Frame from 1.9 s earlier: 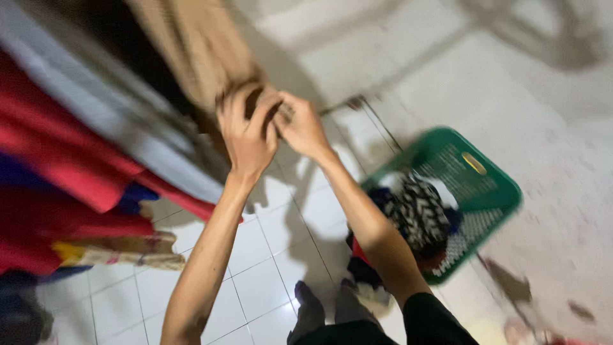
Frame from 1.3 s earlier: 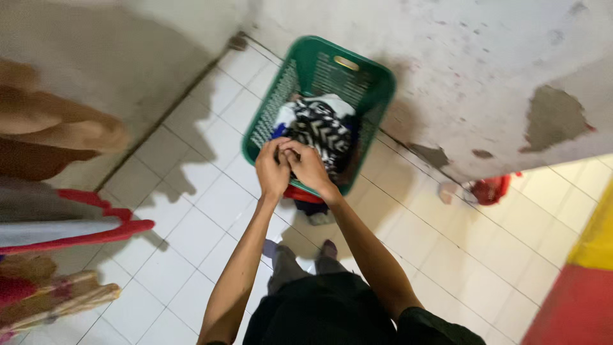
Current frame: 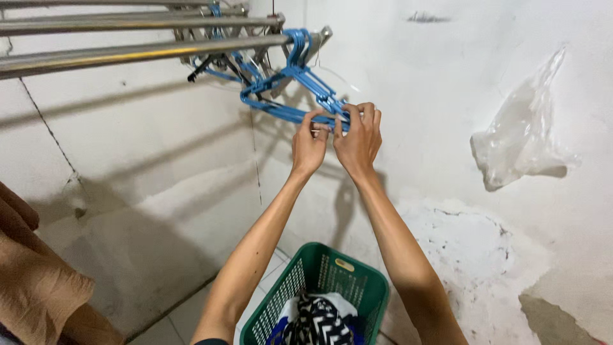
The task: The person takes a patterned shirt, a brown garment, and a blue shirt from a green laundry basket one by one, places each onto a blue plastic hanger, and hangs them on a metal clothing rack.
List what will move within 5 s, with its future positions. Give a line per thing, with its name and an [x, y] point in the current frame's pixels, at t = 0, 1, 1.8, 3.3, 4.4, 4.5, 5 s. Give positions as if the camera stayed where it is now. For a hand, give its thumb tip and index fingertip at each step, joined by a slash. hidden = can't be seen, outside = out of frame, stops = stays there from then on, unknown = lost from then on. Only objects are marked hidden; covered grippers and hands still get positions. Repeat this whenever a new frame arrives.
blue plastic hanger: [297, 96] [305, 92] [276, 171] [328, 303] [301, 292] [297, 291] outside
black and white patterned shirt: [318, 324] [318, 324] [318, 324] [290, 313] [251, 333] [241, 334] outside
left hand: [323, 130]/[319, 111] [327, 108]/[315, 84] [303, 182]/[302, 172] [294, 325]/[286, 324] [219, 296]/[220, 289] [195, 312]/[197, 303] outside
right hand: [337, 120]/[344, 110] [342, 98]/[339, 87] [317, 204]/[315, 196] [336, 291]/[333, 295] [305, 314]/[303, 305] [298, 320]/[295, 307] outside

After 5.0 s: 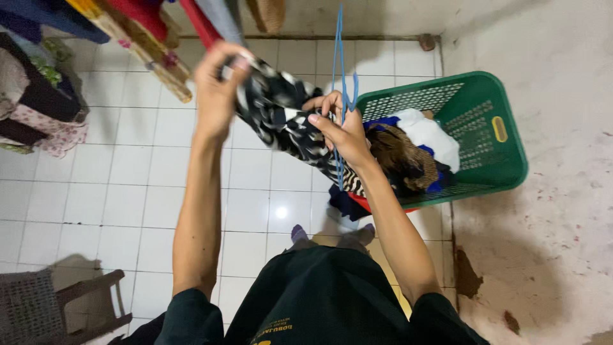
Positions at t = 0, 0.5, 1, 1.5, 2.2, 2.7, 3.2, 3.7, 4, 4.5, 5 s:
blue plastic hanger: [341, 101] [287, 121] [286, 115] [312, 99] [330, 83] [303, 90] [333, 103] [325, 117] [352, 69] [314, 106] [329, 106]
black and white patterned shirt: [287, 117] [210, 121] [232, 117] [241, 135] [261, 130] [276, 145] [288, 147] [278, 142] [269, 136] [296, 136] [302, 144]
left hand: [251, 63]/[250, 59] [178, 45]/[181, 45] [197, 73]/[203, 74] [191, 74]/[192, 69] [208, 102]/[209, 77] [251, 124]/[255, 107] [260, 106]/[266, 97] [262, 99]/[276, 91] [279, 90]/[283, 79] [304, 80]/[310, 67] [259, 104]/[270, 92]
right hand: [315, 117]/[329, 114] [278, 134]/[288, 138] [269, 128]/[273, 112] [299, 111]/[302, 123] [308, 95]/[317, 101] [285, 102]/[292, 104] [314, 122]/[323, 114] [334, 116]/[334, 118] [387, 78]/[369, 88] [354, 105]/[342, 115] [347, 86]/[360, 95]

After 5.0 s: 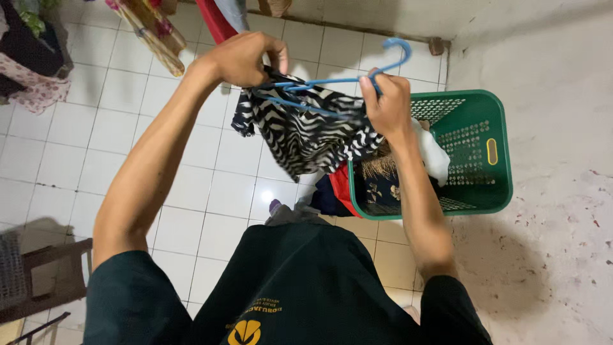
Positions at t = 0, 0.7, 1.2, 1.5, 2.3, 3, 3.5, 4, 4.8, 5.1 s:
blue plastic hanger: [340, 96] [334, 107] [333, 109] [336, 106] [324, 94] [328, 112] [321, 109] [307, 107] [267, 99] [266, 98]
black and white patterned shirt: [306, 129] [304, 125] [301, 125] [304, 122] [303, 119] [295, 122] [298, 130] [301, 139] [271, 126] [275, 126]
left hand: [269, 80]/[283, 70] [265, 87]/[262, 78] [260, 84]/[258, 69] [266, 78]/[267, 65] [249, 57]/[247, 38] [236, 66]/[237, 66] [260, 90]/[261, 80] [291, 101]/[289, 104] [248, 88]/[255, 86] [245, 87]/[253, 85]
right hand: [362, 79]/[372, 91] [368, 102]/[368, 114] [356, 115]/[365, 126] [358, 113]/[363, 125] [336, 81]/[329, 94] [340, 100]/[337, 112] [334, 99]/[334, 113] [319, 109]/[324, 97] [343, 105]/[348, 99] [346, 107]/[346, 106]

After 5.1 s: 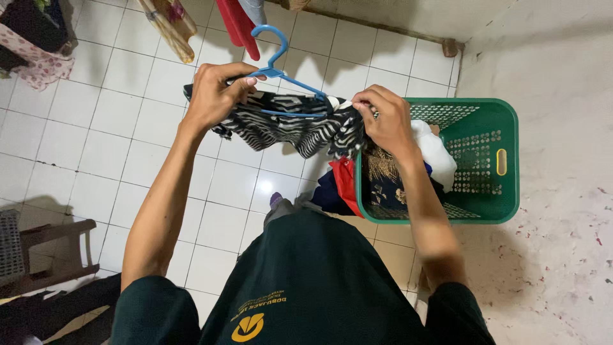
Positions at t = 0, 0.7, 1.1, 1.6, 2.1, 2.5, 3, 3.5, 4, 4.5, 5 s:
blue plastic hanger: [274, 91] [283, 96] [281, 90] [267, 74] [304, 84] [315, 101] [294, 103] [277, 88] [282, 87] [286, 85] [287, 70]
black and white patterned shirt: [283, 121] [288, 128] [278, 121] [282, 111] [303, 118] [300, 124] [270, 125] [254, 105] [258, 99] [282, 110] [273, 86]
left hand: [253, 79]/[261, 77] [261, 86]/[270, 75] [256, 83]/[269, 71] [247, 65]/[254, 55] [270, 79]/[276, 62] [246, 96]/[244, 90] [200, 62]/[198, 65] [215, 80]/[214, 49] [194, 58]/[195, 48] [228, 70]/[232, 67] [268, 98]/[275, 95]
right hand: [357, 104]/[356, 103] [356, 97]/[364, 83] [353, 98]/[356, 93] [350, 113]/[357, 109] [328, 80]/[327, 77] [333, 97]/[329, 87] [301, 101]/[303, 95] [289, 81]/[289, 76] [297, 68]/[295, 77] [303, 65]/[295, 71] [305, 57]/[295, 34]

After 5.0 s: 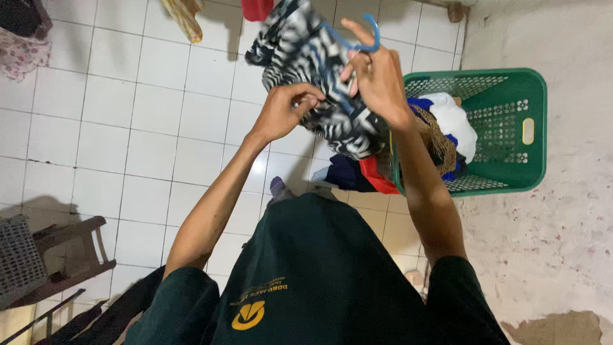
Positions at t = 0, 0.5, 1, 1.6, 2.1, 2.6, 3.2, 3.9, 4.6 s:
blue plastic hanger: [337, 69] [329, 62] [343, 77] [333, 48] [336, 50] [330, 65] [361, 70] [344, 77] [379, 44]
black and white patterned shirt: [321, 86] [313, 88] [326, 103] [312, 96] [309, 118] [328, 98] [327, 94] [322, 107] [329, 109]
left hand: [315, 99]/[321, 95] [323, 109]/[325, 77] [285, 93]/[281, 84] [316, 54]/[319, 55] [338, 96]/[338, 68] [291, 45]/[287, 17] [269, 42]/outside [340, 66]/[349, 68] [382, 39]/[388, 33]
right hand: [359, 54]/[347, 27] [348, 56]/[341, 55] [340, 49]/[355, 61] [346, 45]/[364, 11] [341, 51]/[337, 61] [343, 65]/[337, 72] [370, 60]/[369, 64] [348, 91]/[345, 80] [366, 60]/[373, 47]

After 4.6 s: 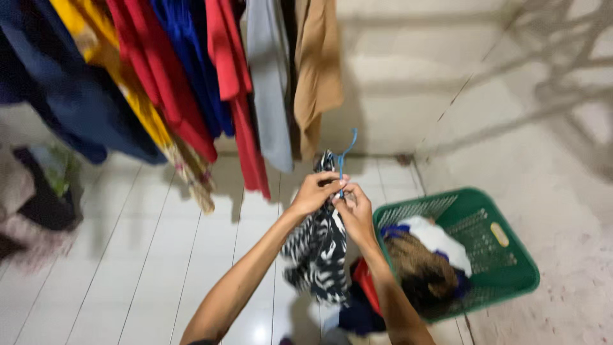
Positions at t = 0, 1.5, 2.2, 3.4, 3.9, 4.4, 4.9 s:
blue plastic hanger: [338, 187] outside outside outside hidden hidden hidden
black and white patterned shirt: [321, 240] [326, 85] [315, 57] [315, 97] [315, 97] [315, 97] hidden
left hand: [341, 184]/[345, 180] outside outside outside [349, 175]/[336, 150] [434, 290]/[428, 270] [447, 314]/[441, 298]
right hand: [334, 198]/[337, 189] outside outside [321, 4]/outside [355, 175]/[354, 160] [432, 288]/[434, 274] [444, 308]/[442, 297]

